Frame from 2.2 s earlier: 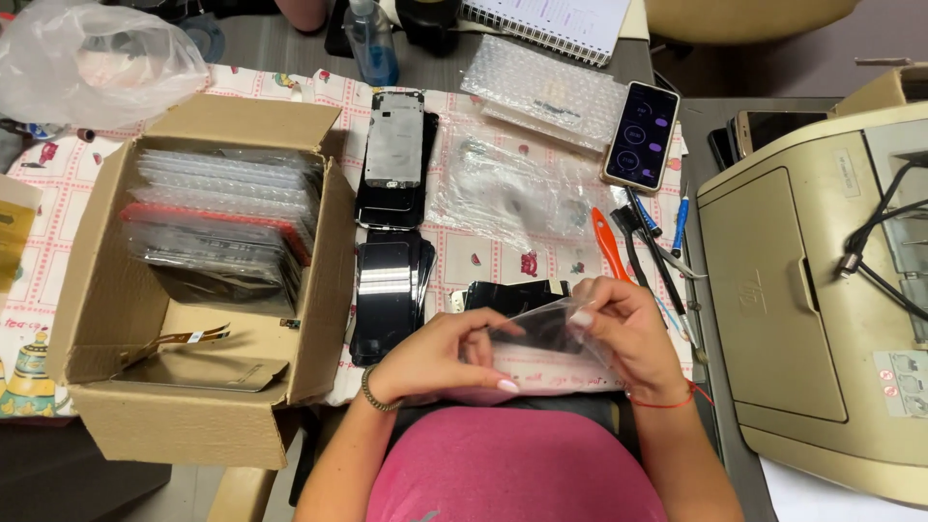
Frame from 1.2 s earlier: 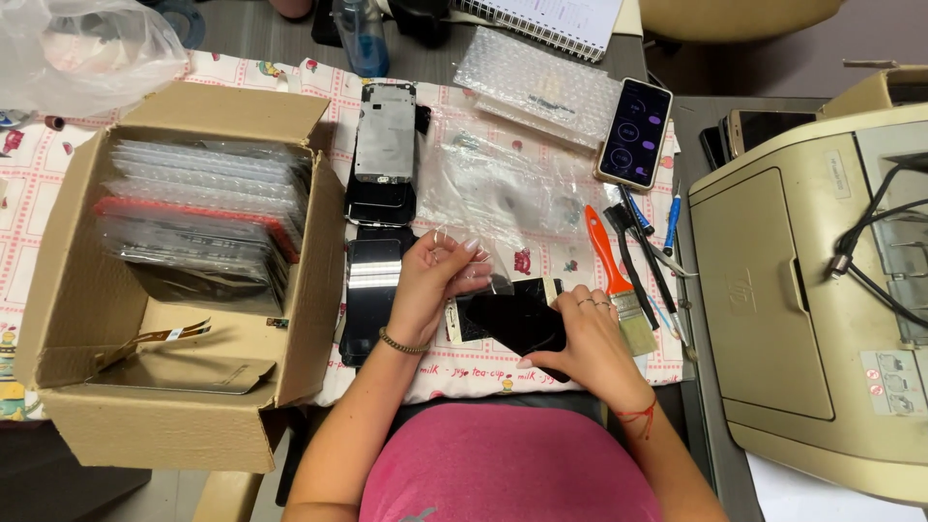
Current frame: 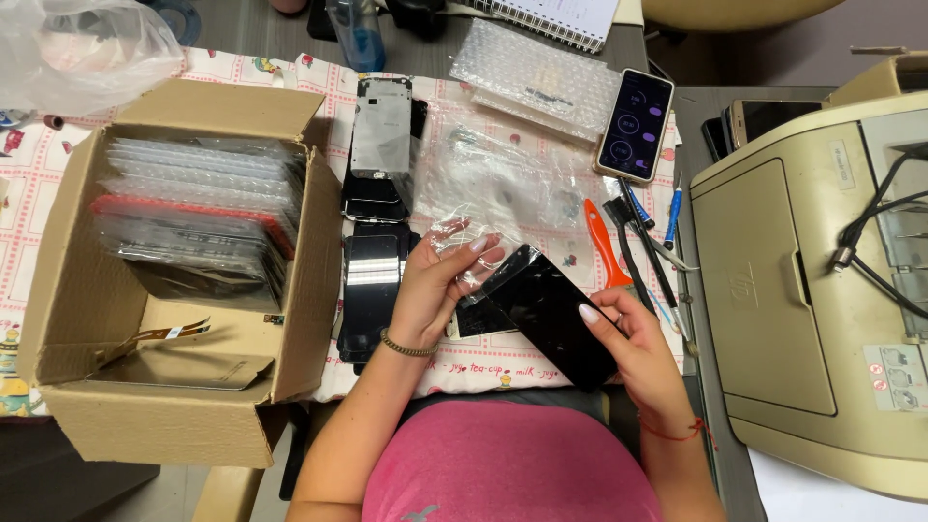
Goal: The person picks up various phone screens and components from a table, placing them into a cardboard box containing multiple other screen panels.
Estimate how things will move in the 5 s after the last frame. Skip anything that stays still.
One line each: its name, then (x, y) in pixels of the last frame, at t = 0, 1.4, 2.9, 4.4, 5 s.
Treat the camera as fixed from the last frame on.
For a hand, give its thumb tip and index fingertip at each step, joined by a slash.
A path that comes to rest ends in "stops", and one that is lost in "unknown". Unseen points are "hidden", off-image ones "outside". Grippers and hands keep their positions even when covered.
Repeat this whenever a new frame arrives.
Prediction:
black phone screen with silver back: (555, 316) (520, 276) (508, 250) (534, 246) (513, 271)
clear plastic sleeve: (473, 255) (523, 288) (519, 265) (577, 271) (558, 290)
left hand: (480, 241)/(469, 225) (543, 315)/(536, 293) (516, 293)/(514, 325) (538, 303)/(536, 321) (495, 303)/(503, 296)
right hand: (588, 315)/(585, 314) (555, 311)/(562, 293) (529, 287)/(539, 284) (586, 262)/(594, 234) (598, 294)/(570, 257)

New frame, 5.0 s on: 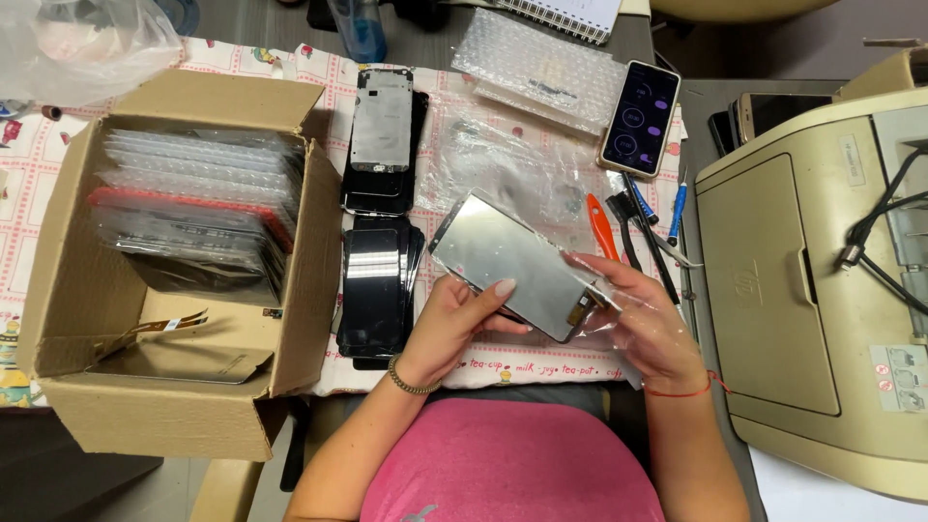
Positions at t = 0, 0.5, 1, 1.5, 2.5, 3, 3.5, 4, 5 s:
black phone screen with silver back: (515, 267) (515, 273) (524, 283) (523, 281) (533, 288) (510, 309) (519, 295) (530, 308) (514, 365)
clear plastic sleeve: (560, 287) (554, 291) (561, 299) (556, 298) (589, 293) (563, 305) (567, 290) (580, 317) (507, 347)
left hand: (496, 299)/(505, 292) (520, 297)/(528, 285) (519, 304)/(527, 298) (521, 300)/(532, 287) (475, 293)/(467, 293) (438, 321)/(419, 322) (439, 312)/(442, 312) (446, 280)/(451, 280) (487, 297)/(490, 275)
right hand: (600, 291)/(572, 253) (578, 283)/(600, 273) (576, 296)/(600, 295) (575, 288)/(616, 297) (716, 255)/(750, 262) (707, 261)/(714, 259) (684, 270)/(694, 267) (715, 320)/(727, 311) (542, 285)/(530, 272)

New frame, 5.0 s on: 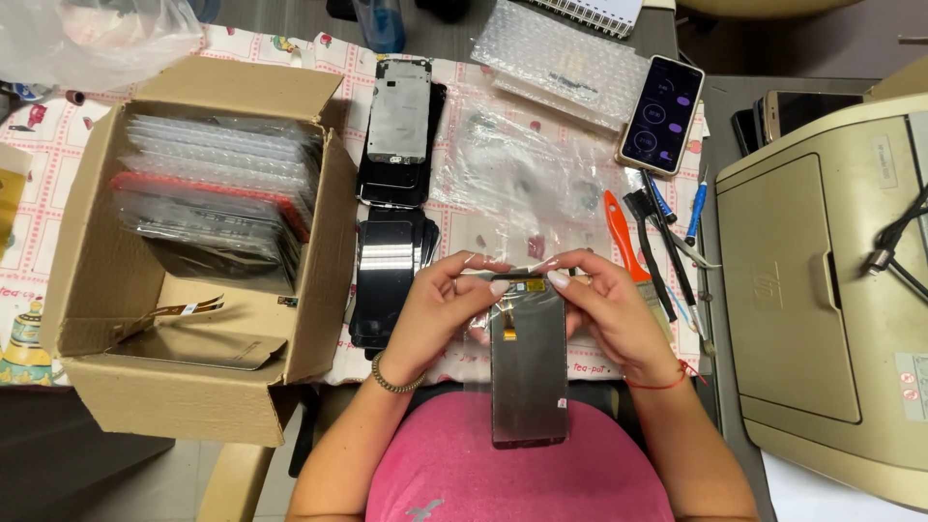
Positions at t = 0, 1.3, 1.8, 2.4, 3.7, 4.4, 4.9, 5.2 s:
black phone screen with silver back: (528, 360) (324, 348) (163, 295) (223, 253) (208, 238) stops
clear plastic sleeve: (522, 341) (317, 343) (159, 291) (220, 248) (205, 231) stops
clear plastic sleeve: hidden hidden hidden hidden (543, 176) (543, 176) (560, 181) (581, 177)
left hand: (502, 290)/(505, 268) (278, 346)/(273, 342) (147, 283)/(143, 303) (172, 238)/(183, 254) (415, 303)/(414, 293) (455, 299)/(459, 293) stops
right hand: (558, 280)/(545, 267) (536, 316)/(519, 324) (507, 293)/(500, 308) (514, 287)/(507, 302) (596, 227)/(586, 220) (585, 221)/(587, 197) (630, 185)/(624, 179) (659, 186)/(659, 178)

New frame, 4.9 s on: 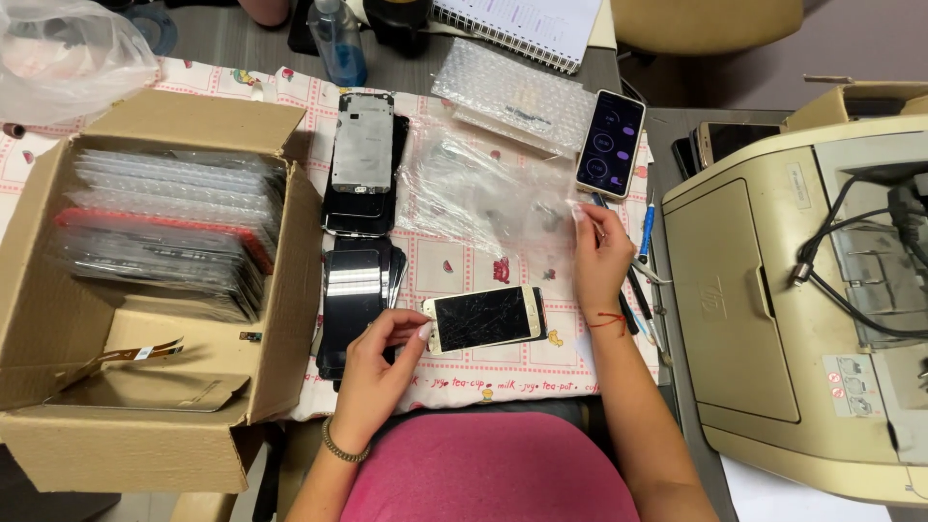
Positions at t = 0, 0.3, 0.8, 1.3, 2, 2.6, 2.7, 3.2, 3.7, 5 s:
cracked gold-framed phone screen: (481, 318) (481, 318) (481, 318) (481, 318) (481, 318) (483, 323) (484, 323) (532, 346) (540, 357) (526, 331)
clear plastic sleeve: (519, 210) (538, 207) (613, 188) (508, 282) (462, 316) (410, 265) (406, 261) (388, 252) (386, 254) (390, 303)
left hand: (425, 332)/(428, 325) (427, 333)/(430, 326) (431, 336)/(434, 329) (477, 314)/(480, 284) (477, 326)/(482, 309) (431, 275)/(430, 252) (428, 275)/(426, 253) (425, 274)/(414, 249) (435, 279)/(422, 250) (479, 352)/(468, 275)
right hand: (583, 213)/(577, 209) (609, 215)/(609, 207) (667, 180)/(666, 180) (518, 264)/(519, 249) (516, 244)/(511, 214) (502, 350)/(495, 301) (500, 344)/(496, 303) (552, 347)/(552, 334) (560, 352)/(555, 326) (545, 325)/(544, 302)

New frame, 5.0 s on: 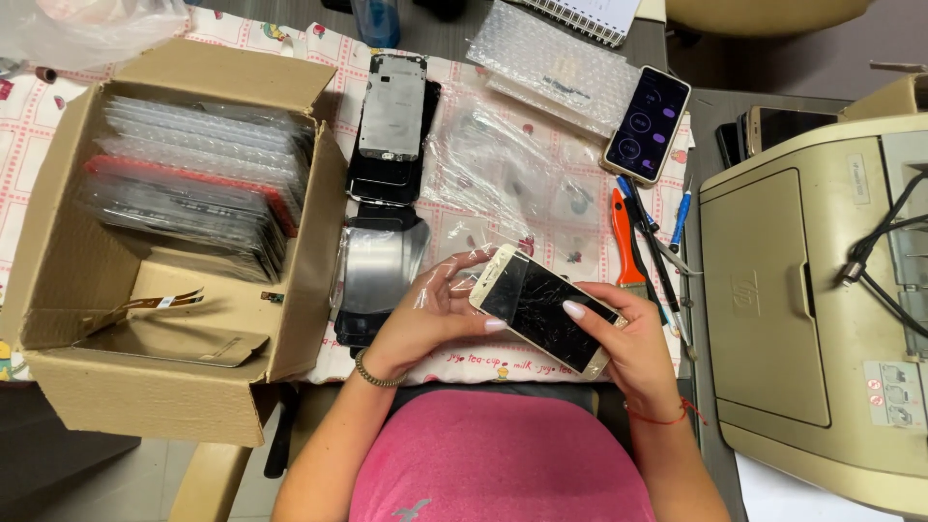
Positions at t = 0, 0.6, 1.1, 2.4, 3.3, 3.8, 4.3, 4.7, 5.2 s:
cracked gold-framed phone screen: (548, 312) (554, 313) (527, 320) (517, 367) (527, 381) (532, 386) (540, 385) (520, 365) (526, 313)
clear plastic sleeve: (413, 273) (414, 271) (432, 269) (469, 267) (475, 302) (501, 311) (538, 323) (521, 349) (527, 298)
left hand: (502, 328)/(495, 249) (496, 335)/(496, 245) (488, 323)/(480, 280) (511, 365)/(512, 333) (517, 377)/(519, 330) (517, 379)/(528, 359) (529, 396)/(536, 377) (518, 430)/(473, 422) (510, 355)/(502, 385)
right hand: (571, 306)/(571, 283) (582, 302)/(574, 287) (564, 336)/(559, 326) (536, 313)/(529, 283) (556, 326)/(549, 316) (573, 364)/(576, 356) (585, 387)/(583, 379) (569, 409)/(564, 410) (578, 369)/(580, 369)

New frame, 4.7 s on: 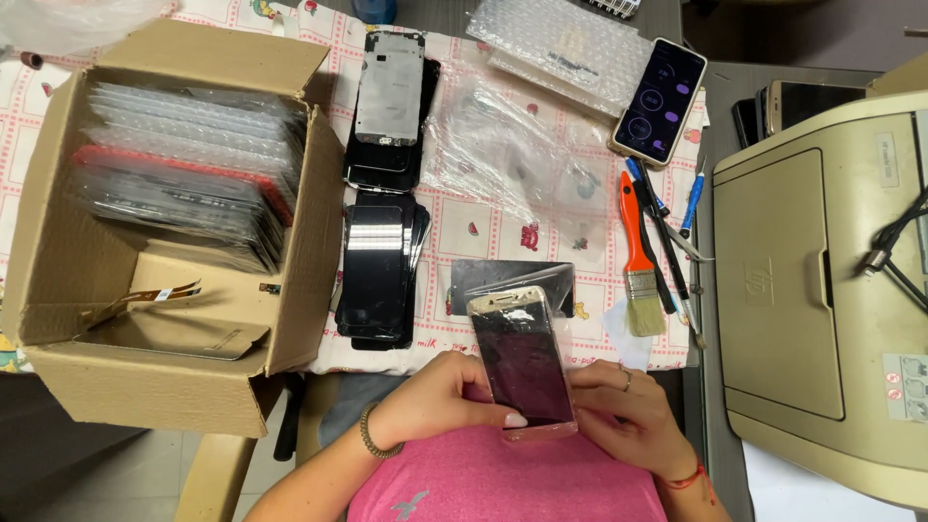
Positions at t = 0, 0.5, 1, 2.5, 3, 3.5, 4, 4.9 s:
cracked gold-framed phone screen: (522, 361) (528, 304) (531, 317) (528, 303) (511, 343) (495, 372) (476, 371) (192, 251)
clear plastic sleeve: (525, 341) (531, 290) (531, 319) (563, 255) (511, 331) (494, 360) (475, 357) (192, 253)
left hand: (521, 423)/(475, 416) (513, 350)/(504, 380) (502, 323)/(502, 354) (511, 316)/(503, 295) (500, 296)/(502, 279) (469, 295)/(481, 284) (442, 360)/(447, 341) (128, 243)/(142, 237)
right hand: (574, 402)/(569, 403) (584, 362)/(585, 363) (583, 339)/(592, 338) (589, 256)/(636, 184) (556, 269)/(543, 271) (538, 305)/(512, 292) (535, 366)/(510, 351) (495, 339)/(480, 332)

